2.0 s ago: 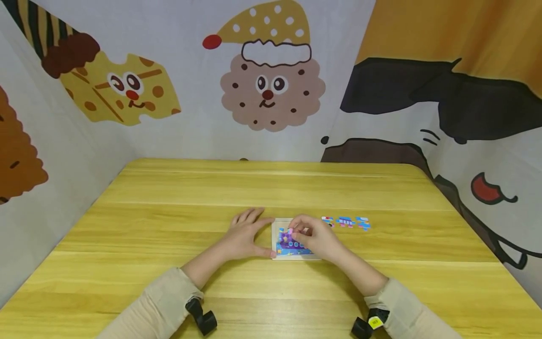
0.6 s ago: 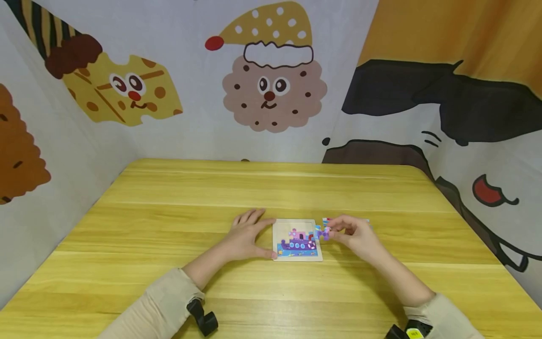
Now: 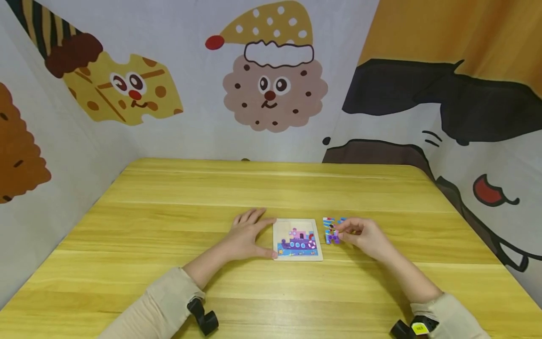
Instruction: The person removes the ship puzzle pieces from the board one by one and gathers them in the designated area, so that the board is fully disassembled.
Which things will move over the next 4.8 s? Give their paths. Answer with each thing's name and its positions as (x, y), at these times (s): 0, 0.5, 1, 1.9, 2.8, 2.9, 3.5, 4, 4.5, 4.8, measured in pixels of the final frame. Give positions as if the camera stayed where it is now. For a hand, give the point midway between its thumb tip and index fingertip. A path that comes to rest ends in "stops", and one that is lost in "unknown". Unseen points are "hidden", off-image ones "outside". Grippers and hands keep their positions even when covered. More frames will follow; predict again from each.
right hand: (339, 235) (339, 237) (339, 239) (321, 235) (298, 235) stops

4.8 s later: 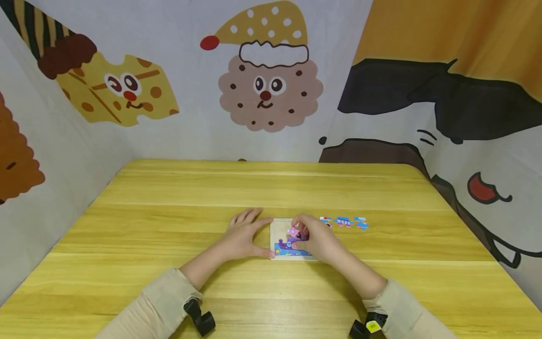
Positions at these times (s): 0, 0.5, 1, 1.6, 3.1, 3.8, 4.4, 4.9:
pink ship cabin puzzle piece: (294, 234) (294, 234) (296, 232) (310, 228) (352, 234) (348, 237) (348, 239) hidden
right hand: (293, 238) (298, 234) (299, 232) (315, 226) (358, 233) (353, 236) (352, 236) (340, 234)

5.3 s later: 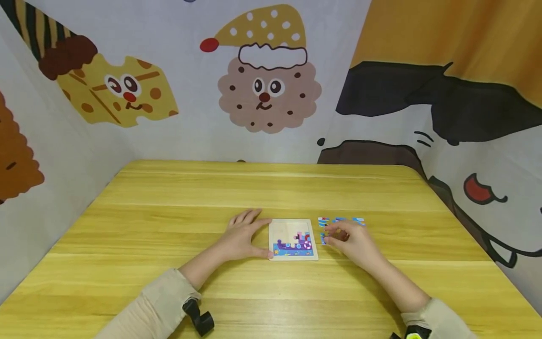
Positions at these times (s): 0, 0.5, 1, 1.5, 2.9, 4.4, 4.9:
pink, purple and blue puzzle piece: (304, 238) (304, 238) (303, 238) (303, 237) (305, 236) (353, 230) (365, 235)
right hand: (327, 237) (309, 237) (308, 240) (308, 240) (310, 235) (360, 230) (370, 234)

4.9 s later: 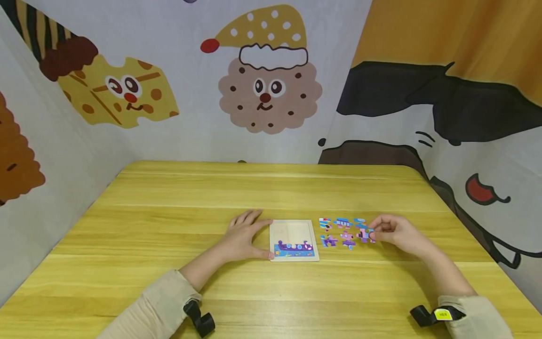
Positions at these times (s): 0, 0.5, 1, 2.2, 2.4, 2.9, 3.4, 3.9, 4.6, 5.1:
blue corner puzzle piece with ship bow: (280, 250) (280, 250) (280, 250) (280, 250) (280, 250) (280, 250) (280, 250) (281, 250) (282, 249) (281, 281)
right hand: (372, 234) (370, 237) (370, 238) (336, 233) (326, 237) (300, 243) (290, 247) (289, 247) (290, 251) (292, 257)

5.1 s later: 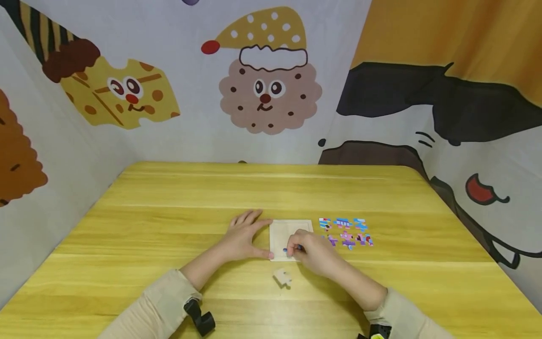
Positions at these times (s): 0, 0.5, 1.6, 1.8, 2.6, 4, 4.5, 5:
blue corner puzzle piece with ship bow: (282, 278) (282, 278) (279, 278) (281, 272) (314, 260) (335, 260) stops
right hand: (292, 257) (288, 259) (281, 281) (282, 270) (316, 261) (335, 258) (330, 252) (315, 248)

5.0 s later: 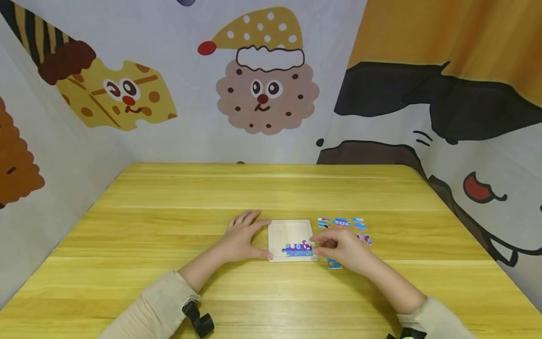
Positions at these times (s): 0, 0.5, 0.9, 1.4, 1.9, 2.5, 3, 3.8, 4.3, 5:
blue puzzle piece with purple hull and portholes: (293, 250) (293, 250) (292, 250) (292, 250) (292, 251) (293, 250) (295, 247) (322, 243) (341, 248) (355, 253)
right hand: (314, 249) (298, 250) (298, 253) (298, 254) (298, 254) (299, 254) (302, 247) (331, 244) (350, 247) (362, 252)

